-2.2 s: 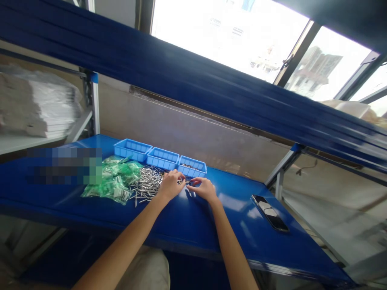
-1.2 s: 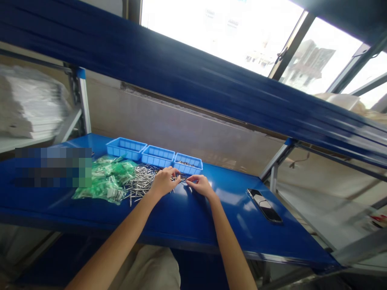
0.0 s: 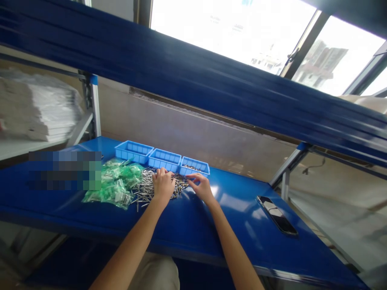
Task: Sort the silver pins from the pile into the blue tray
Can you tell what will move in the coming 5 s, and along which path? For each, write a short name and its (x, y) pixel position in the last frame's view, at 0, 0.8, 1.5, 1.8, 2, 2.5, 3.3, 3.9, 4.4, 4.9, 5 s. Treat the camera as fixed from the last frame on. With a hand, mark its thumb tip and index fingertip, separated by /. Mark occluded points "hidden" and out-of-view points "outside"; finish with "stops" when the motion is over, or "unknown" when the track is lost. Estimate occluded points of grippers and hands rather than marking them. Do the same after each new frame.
silver pin: (187, 179) (187, 179) (192, 172) (196, 171) (199, 169) hidden hidden hidden hidden hidden hidden
silver pin: hidden hidden hidden hidden hidden hidden (177, 178) (189, 172) (192, 173) (197, 173) (199, 171)
left hand: (174, 178)/(174, 176) (178, 177)/(178, 178) (187, 175)/(186, 175) (175, 167)/(176, 167) (171, 165)/(170, 165) (177, 180)/(172, 176) (177, 179)/(182, 180) (188, 174)/(188, 171) (180, 168)/(179, 165) (174, 168)/(175, 165) (175, 169)/(176, 165)
right hand: (188, 179)/(186, 176) (186, 183)/(185, 178) (193, 173)/(190, 173) (197, 172)/(195, 172) (201, 169)/(199, 166) (194, 174)/(193, 169) (195, 175)/(192, 171) (192, 174)/(189, 171) (194, 173)/(191, 173) (197, 172)/(196, 175) (200, 170)/(199, 171)

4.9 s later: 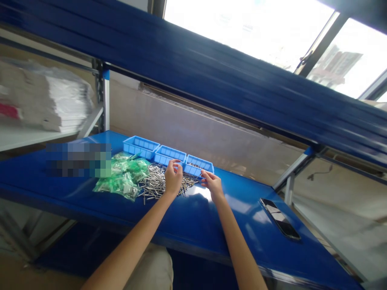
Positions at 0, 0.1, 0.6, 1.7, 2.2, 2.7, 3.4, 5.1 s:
left hand: (180, 165)/(181, 162) (180, 166)/(181, 162) (190, 182)/(187, 177) (184, 177)/(184, 176) (189, 174)/(187, 171) (191, 171)/(190, 175) (196, 181)/(195, 181) (193, 175)/(191, 177)
right hand: (202, 171)/(200, 173) (205, 169)/(203, 170) (193, 183)/(196, 176) (194, 179)/(194, 181) (193, 177)/(192, 177) (192, 175)/(192, 178) (197, 173)/(194, 174) (197, 173)/(193, 174)

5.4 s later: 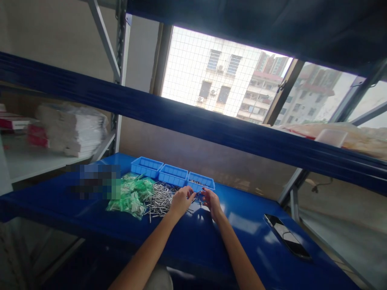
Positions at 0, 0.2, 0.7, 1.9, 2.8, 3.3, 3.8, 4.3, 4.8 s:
left hand: (195, 193)/(194, 194) (195, 195)/(194, 196) (196, 194)/(196, 196) (197, 198)/(197, 200) (188, 190)/(192, 190) (186, 193)/(190, 194) (193, 197)/(196, 200) (198, 204)/(199, 202) (196, 203)/(197, 204)
right hand: (204, 188)/(202, 189) (206, 188)/(204, 187) (206, 187)/(205, 184) (202, 190)/(200, 188) (201, 187)/(199, 186) (202, 197)/(203, 197) (201, 203)/(201, 203) (203, 198)/(202, 198) (202, 199)/(201, 200)

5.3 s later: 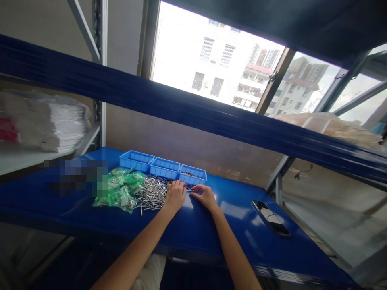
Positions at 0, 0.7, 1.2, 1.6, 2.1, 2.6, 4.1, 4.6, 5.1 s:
silver pin: (190, 191) (187, 187) (194, 183) (193, 184) (195, 181) (196, 179) hidden hidden hidden
left hand: (184, 188)/(186, 187) (186, 183)/(186, 187) (190, 186)/(190, 189) (187, 182)/(188, 184) (202, 202)/(202, 202) (192, 187)/(195, 188) (184, 194)/(187, 190) (184, 194)/(189, 193) (183, 194)/(190, 194)
right hand: (191, 192)/(191, 191) (189, 189)/(188, 189) (195, 182)/(193, 185) (193, 183)/(190, 185) (197, 179)/(195, 180) (197, 180)/(197, 178) (191, 192)/(189, 189) stops

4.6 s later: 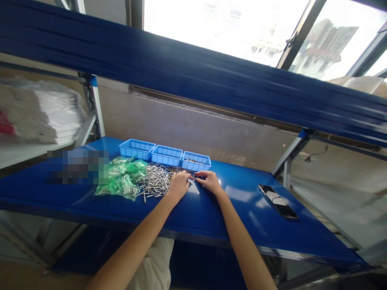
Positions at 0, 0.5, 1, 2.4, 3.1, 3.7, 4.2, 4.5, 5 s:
silver pin: (193, 177) (193, 177) (193, 178) (192, 172) (193, 170) (195, 169) (201, 166) hidden hidden
left hand: (188, 180)/(193, 180) (187, 181)/(194, 180) (187, 180)/(186, 177) (191, 173)/(191, 173) (188, 168)/(188, 169) (191, 172)/(191, 173) (189, 178)/(188, 175) (192, 181)/(191, 179) (191, 175)/(190, 176)
right hand: (196, 179)/(194, 175) (194, 180)/(193, 177) (194, 179)/(194, 179) (193, 173)/(192, 173) (195, 171)/(196, 173) (196, 168)/(196, 170) (202, 166)/(201, 167) (203, 163)/(202, 159) (198, 174)/(196, 173)

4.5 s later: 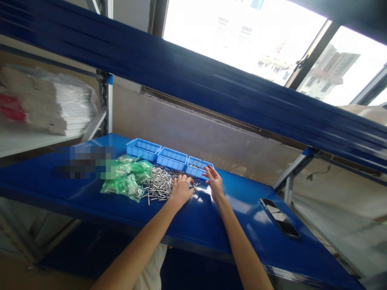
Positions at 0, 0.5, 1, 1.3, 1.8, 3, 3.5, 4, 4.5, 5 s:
silver pin: hidden (194, 179) (193, 177) (192, 177) (201, 170) hidden hidden hidden hidden hidden
silver pin: hidden hidden hidden hidden (198, 181) (194, 177) (199, 175) (204, 171) hidden hidden
left hand: (194, 187)/(193, 184) (194, 180)/(193, 181) (195, 174)/(193, 174) (195, 172)/(192, 172) (198, 179)/(195, 180) (195, 173)/(194, 174) (196, 174)/(196, 177) (197, 190)/(199, 188) (198, 190)/(196, 188) (196, 184)/(194, 184)
right hand: (207, 170)/(206, 165) (201, 180)/(199, 179) (194, 181)/(193, 181) (193, 181)/(192, 179) (203, 171)/(199, 171) (194, 179)/(190, 180) (201, 173)/(198, 176) (205, 172)/(203, 172) (203, 173)/(202, 169) (200, 176)/(198, 175)

